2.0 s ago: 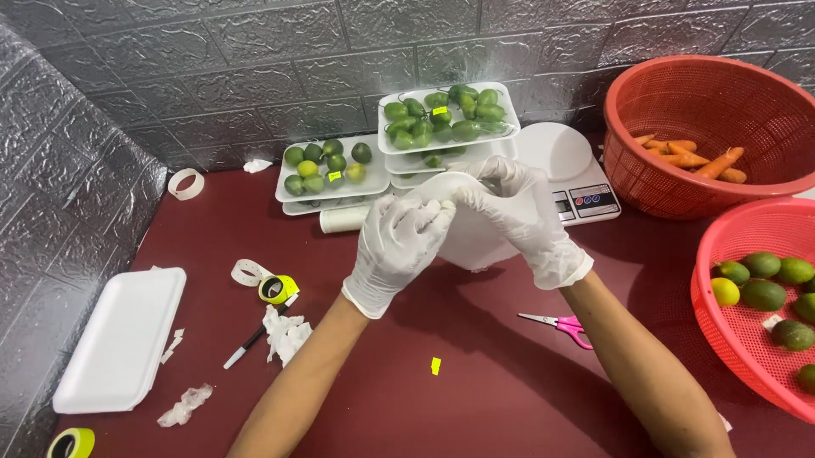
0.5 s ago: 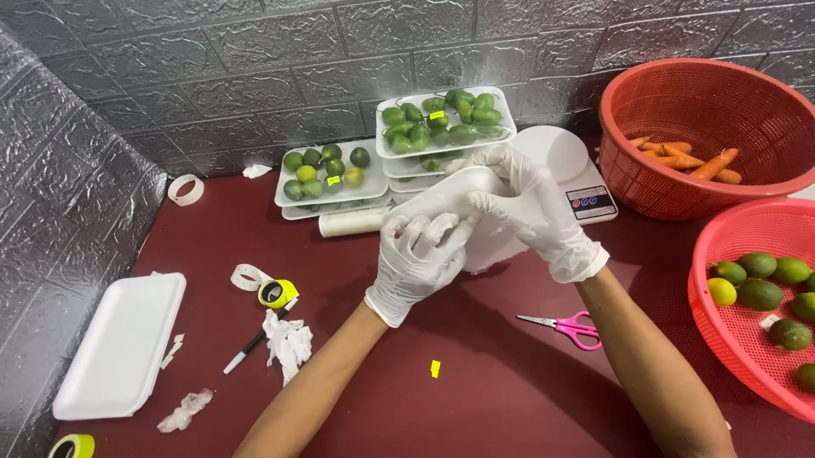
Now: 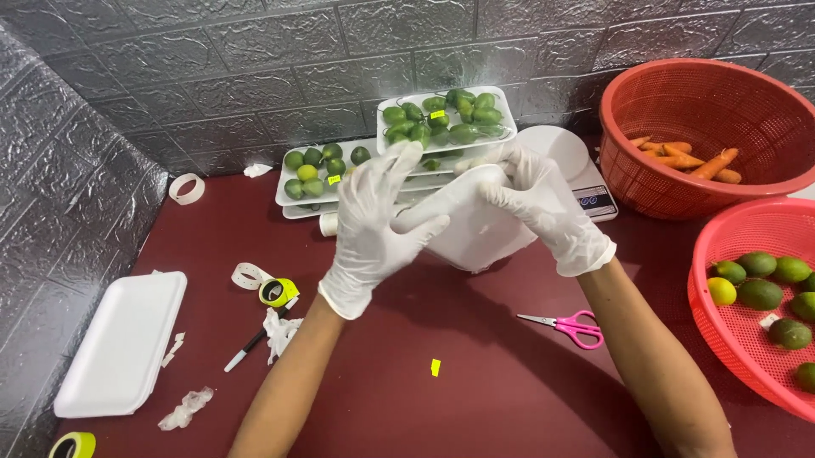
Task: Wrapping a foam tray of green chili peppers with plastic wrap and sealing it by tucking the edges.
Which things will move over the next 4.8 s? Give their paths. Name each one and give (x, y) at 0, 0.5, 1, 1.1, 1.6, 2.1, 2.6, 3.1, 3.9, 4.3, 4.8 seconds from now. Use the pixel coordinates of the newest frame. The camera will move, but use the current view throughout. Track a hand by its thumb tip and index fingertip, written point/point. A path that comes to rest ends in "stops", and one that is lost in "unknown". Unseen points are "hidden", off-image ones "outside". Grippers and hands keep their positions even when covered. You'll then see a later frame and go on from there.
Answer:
plastic-wrapped white foam tray of green chili peppers: (467, 220) (464, 222) (469, 222) (469, 222) (479, 223) (494, 227) (508, 229) (470, 229) (453, 230) stops
left hand: (447, 216)/(416, 147) (425, 190)/(409, 203) (420, 193)/(423, 213) (436, 194)/(430, 207) (463, 248)/(460, 219) (490, 265)/(486, 214) (459, 224)/(443, 172) (435, 214)/(429, 201) (435, 202)/(427, 184) (437, 206)/(437, 203) (423, 215)/(432, 223)
right hand: (461, 188)/(468, 161) (464, 202)/(481, 189) (467, 197)/(485, 187) (465, 196)/(483, 186) (446, 204)/(460, 179) (473, 213)/(479, 190) (493, 213)/(496, 181) (467, 211)/(470, 187) (448, 206)/(453, 187) (451, 196)/(462, 185) (446, 202)/(453, 186)

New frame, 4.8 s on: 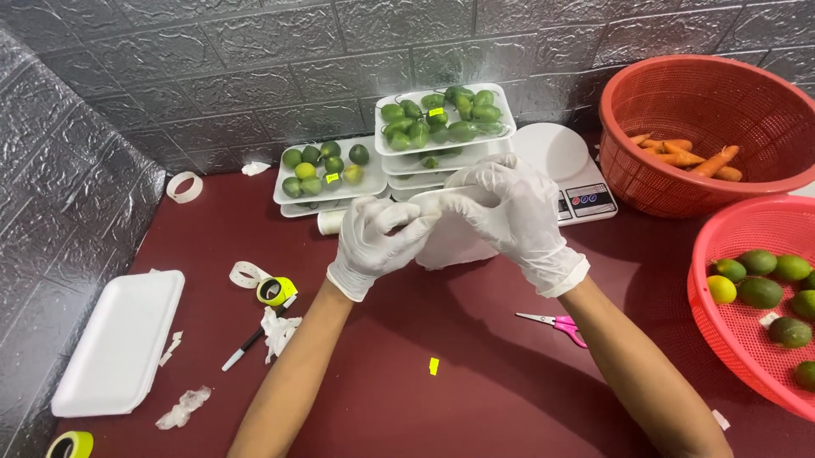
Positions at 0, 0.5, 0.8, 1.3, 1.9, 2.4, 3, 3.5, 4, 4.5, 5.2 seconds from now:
plastic-wrapped white foam tray of green chili peppers: (455, 230) (457, 230) (460, 229) (455, 234) (453, 232) (442, 220) (441, 232) (443, 228) (439, 226) (439, 224) (436, 234)
left hand: (422, 212)/(431, 221) (417, 220)/(438, 218) (423, 244)/(442, 237) (440, 221)/(431, 161) (439, 237)/(442, 184) (429, 199)/(427, 174) (440, 206)/(433, 194) (447, 212)/(445, 189) (429, 225)/(432, 192) (414, 238)/(419, 186) (427, 228)/(427, 200)
right hand: (445, 199)/(453, 183) (443, 207)/(459, 186) (446, 207)/(461, 187) (436, 216)/(456, 207) (438, 222)/(456, 182) (446, 189)/(470, 188) (427, 206)/(455, 209) (464, 186)/(475, 200) (464, 210)/(477, 210) (458, 191)/(458, 187) (455, 215)/(459, 209)

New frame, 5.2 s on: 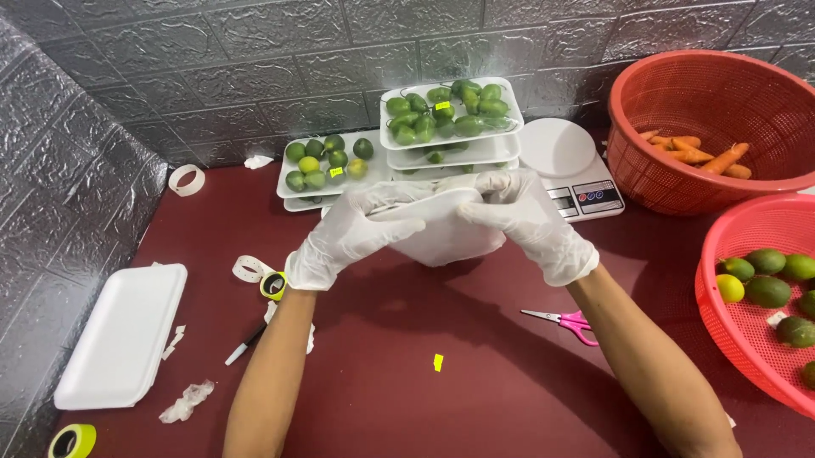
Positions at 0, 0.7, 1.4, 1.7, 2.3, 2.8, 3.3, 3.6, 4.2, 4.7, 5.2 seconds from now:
left hand: (434, 223)/(435, 195) (445, 214)/(441, 205) (430, 196)/(429, 186) (437, 206)/(429, 186) (439, 213)/(431, 193) (439, 215)/(431, 199) (444, 215)/(438, 197) (450, 203)/(444, 191) (449, 204)/(447, 194) (408, 188)/(410, 179) (435, 205)/(434, 191)
right hand: (463, 211)/(467, 204) (440, 210)/(449, 200) (440, 216)/(448, 175) (445, 213)/(455, 171) (466, 195)/(468, 185) (469, 192)/(467, 189) (468, 191)/(469, 190) (452, 193)/(458, 187) (465, 199)/(472, 195) (451, 204)/(458, 182) (440, 211)/(445, 198)

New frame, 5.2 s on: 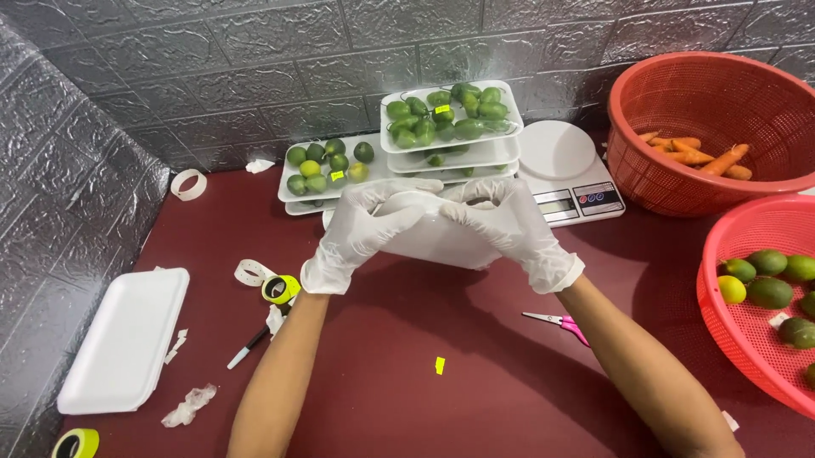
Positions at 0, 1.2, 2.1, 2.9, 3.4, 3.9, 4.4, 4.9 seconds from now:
plastic-wrapped white foam tray of green chili peppers: (433, 232) (418, 242) (405, 258) (408, 260) (416, 242) stops
left hand: (436, 208)/(435, 193) (432, 211)/(426, 204) (397, 247)/(396, 246) (417, 257)/(406, 244) (429, 223)/(413, 224) (442, 212)/(427, 206) stops
right hand: (441, 213)/(445, 200) (419, 226)/(425, 211) (425, 237)/(429, 221) (428, 250)/(435, 232) (450, 221)/(450, 178) (437, 223)/(447, 204) (439, 214)/(448, 203) (438, 217)/(437, 194)

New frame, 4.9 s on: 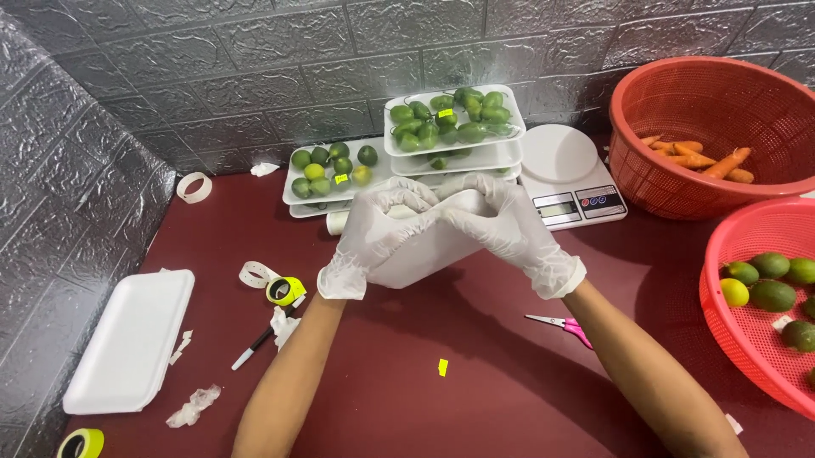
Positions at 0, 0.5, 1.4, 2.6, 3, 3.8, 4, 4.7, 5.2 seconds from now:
left hand: (442, 217)/(431, 214) (442, 215)/(432, 214) (461, 217)/(447, 198) (435, 204)/(419, 201) (420, 218)/(399, 211) (419, 223)/(416, 211) (434, 222)/(436, 214) (437, 227)/(436, 227) (436, 225)/(436, 220)
right hand: (440, 219)/(439, 196) (452, 200)/(452, 190) (444, 216)/(450, 209) (432, 217)/(443, 207) (437, 212)/(442, 207) (445, 218)/(446, 205) (455, 200)/(454, 211) (458, 233)/(457, 233) (449, 221)/(454, 216)

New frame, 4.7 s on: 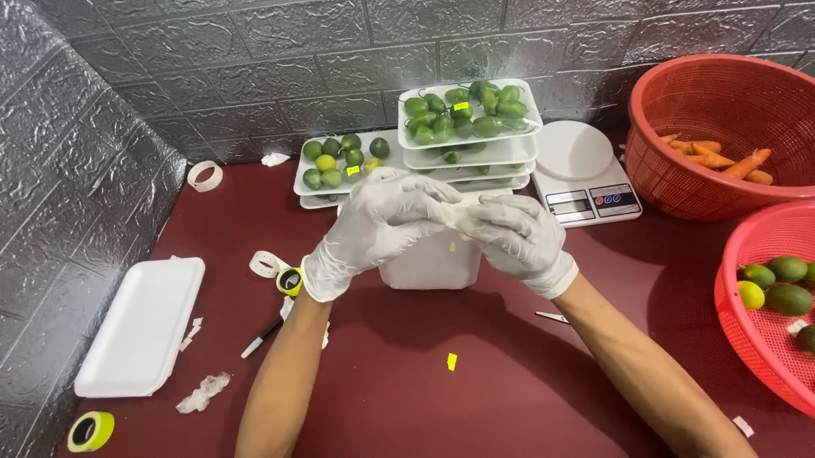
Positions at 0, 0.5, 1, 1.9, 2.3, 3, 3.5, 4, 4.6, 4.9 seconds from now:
plastic-wrapped white foam tray of green chili peppers: (430, 244) (429, 245) (429, 243) (427, 246) (427, 246) (427, 247) (425, 249) (428, 253) (417, 248) (398, 163)
left hand: (454, 222)/(452, 222) (452, 220)/(452, 215) (451, 214)/(433, 184) (438, 215)/(450, 178) (439, 228)/(441, 177) (431, 217)/(433, 197) (426, 220)/(434, 205) (428, 222)/(441, 218) (419, 203)/(422, 191) (352, 139)/(348, 115)
right hand: (472, 229)/(471, 229) (464, 217)/(469, 212) (445, 226)/(460, 203) (437, 231)/(460, 213) (435, 237)/(457, 219) (441, 235)/(445, 208) (437, 232)/(448, 211) (445, 214)/(451, 217) (434, 220)/(451, 171) (492, 170)/(495, 145)

